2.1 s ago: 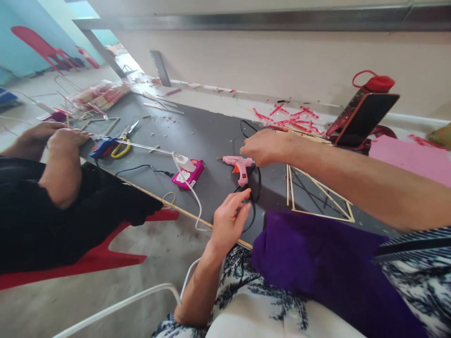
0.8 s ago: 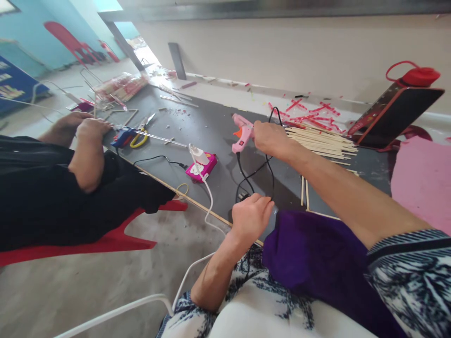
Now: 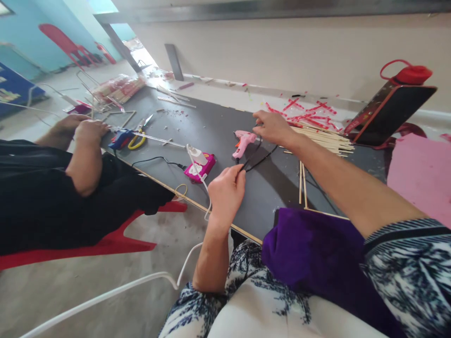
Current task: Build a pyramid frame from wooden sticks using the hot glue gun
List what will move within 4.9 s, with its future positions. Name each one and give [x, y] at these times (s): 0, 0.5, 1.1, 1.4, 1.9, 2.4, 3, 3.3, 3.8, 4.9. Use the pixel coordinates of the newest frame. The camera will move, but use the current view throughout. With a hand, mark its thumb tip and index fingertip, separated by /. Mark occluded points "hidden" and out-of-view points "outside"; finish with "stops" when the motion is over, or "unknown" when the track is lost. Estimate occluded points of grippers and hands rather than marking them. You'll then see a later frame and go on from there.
black power cord with plug: [257, 161] [239, 177] [230, 175] [224, 181] [213, 179] [210, 179] [209, 179] [210, 179] [207, 178] [237, 156]
left hand: [242, 173]/[243, 167] [225, 161]/[227, 152] [246, 196]/[250, 189] [243, 201]/[247, 191] [251, 224]/[256, 212] [251, 223]/[256, 214] [245, 224]/[250, 216] [241, 225]/[246, 216] [240, 222]/[244, 214] [256, 201]/[259, 191]
right hand: [255, 131]/[253, 119] [260, 135]/[256, 134] [239, 179]/[245, 190] [224, 183]/[232, 190] [215, 182]/[217, 186] [211, 181]/[216, 184] [209, 182]/[214, 184] [210, 183]/[213, 183] [210, 181]/[210, 182] [248, 146]/[255, 145]

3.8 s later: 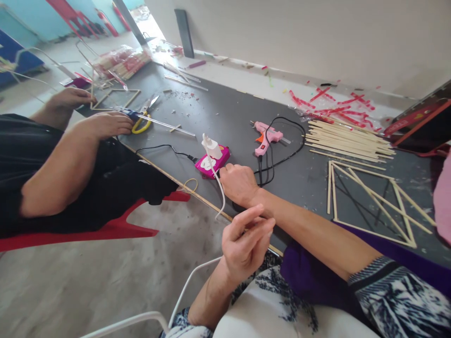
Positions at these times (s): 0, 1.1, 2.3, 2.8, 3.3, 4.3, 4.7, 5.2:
pink hot glue gun: [267, 135] [262, 137] [420, 301] [365, 282] [412, 293] outside outside outside
black power cord with plug: [221, 173] [260, 146] stops
wooden stick: [414, 206] [414, 206] [414, 206] [414, 206] [414, 206] [414, 206] [414, 206] [431, 165]
left hand: [265, 232]/[274, 226] [283, 207]/[288, 196] outside/[379, 277] [405, 310]/[370, 286] outside/[436, 268] [400, 161]/[400, 162] [385, 169]/[380, 168] [387, 165]/[377, 167]
right hand: [225, 177]/[224, 177] [269, 140]/[275, 139] outside [391, 299]/[398, 267] outside outside outside outside

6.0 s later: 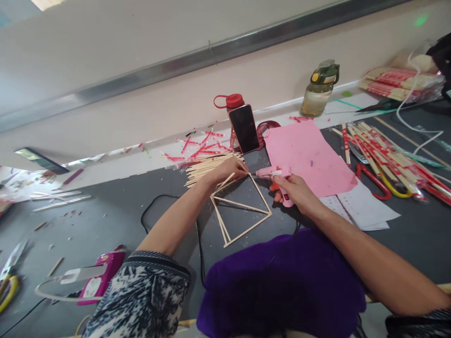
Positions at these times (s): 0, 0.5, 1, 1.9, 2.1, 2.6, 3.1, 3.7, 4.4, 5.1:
wooden stick: [243, 166] [244, 169] [242, 171] [243, 171] [243, 171] [242, 172] [245, 181] [243, 173] stops

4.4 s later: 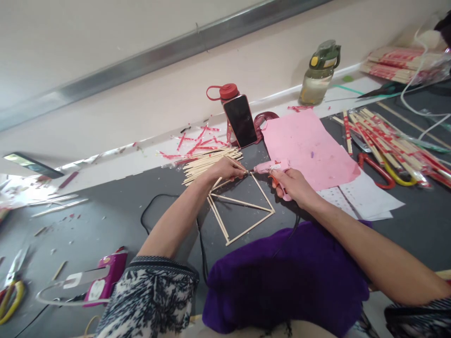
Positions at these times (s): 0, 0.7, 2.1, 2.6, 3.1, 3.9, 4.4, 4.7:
pink hot glue gun: [277, 172] [277, 172] [273, 184] [263, 195] [255, 187] [251, 176] [275, 185] [295, 183]
left hand: [246, 175]/[246, 175] [246, 175]/[246, 176] [276, 193]/[281, 183] [266, 203]/[268, 195] [257, 193]/[261, 188] [251, 180]/[253, 178] [276, 187]/[277, 191] [282, 203]/[284, 182]
right hand: [271, 171]/[273, 186] [272, 171]/[275, 187] [269, 205]/[267, 208] [308, 202]/[309, 195] [297, 190]/[299, 180] [266, 205]/[261, 199] [270, 201]/[268, 203] [289, 190]/[281, 185]

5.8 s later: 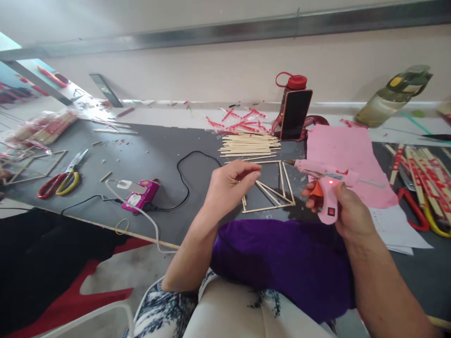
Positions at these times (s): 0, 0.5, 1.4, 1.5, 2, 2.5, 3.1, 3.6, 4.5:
pink hot glue gun: [327, 181] [332, 178] [326, 179] [327, 178] [325, 175] [315, 172] [312, 167] stops
wooden stick: [282, 180] [282, 180] [282, 180] [282, 180] [282, 180] [281, 163] [279, 150] [278, 148] [275, 147]
left hand: [259, 174]/[261, 170] [238, 168]/[240, 164] [272, 162]/[276, 161] [272, 162]/[276, 161] [277, 161]/[277, 162] [279, 159]/[279, 160] stops
right hand: [336, 183]/[312, 185] [340, 176]/[317, 176] [328, 175]/[315, 177] [329, 175]/[315, 176] [325, 173]/[311, 181] [313, 167]/[303, 177] [309, 163]/[300, 170] stops

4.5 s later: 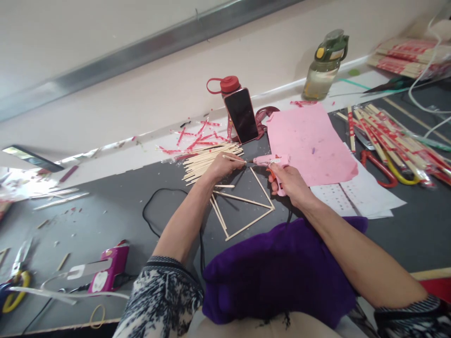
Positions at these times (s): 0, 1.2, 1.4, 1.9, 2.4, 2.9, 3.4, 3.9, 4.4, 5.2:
pink hot glue gun: [276, 166] [274, 166] [274, 166] [274, 167] [275, 166] [276, 165] [279, 165] [286, 167] [282, 175] [332, 213]
wooden stick: [235, 160] [235, 163] [235, 162] [234, 163] [235, 164] [238, 163] [254, 181] [254, 187] stops
left hand: [245, 164]/[244, 165] [243, 168]/[244, 163] [244, 168]/[243, 163] [244, 168]/[244, 163] [245, 168]/[244, 164] [243, 168]/[244, 165] [242, 169]/[245, 166] [244, 164]/[246, 160] [272, 191]/[274, 186] [266, 287]/[275, 269]
right hand: [269, 164]/[268, 174] [270, 164]/[267, 179] [269, 164]/[269, 181] [267, 165]/[272, 180] [269, 165]/[271, 180] [274, 162]/[267, 170] [277, 160]/[272, 172] [295, 160]/[277, 167] [295, 167]/[273, 168] [332, 214]/[319, 206]

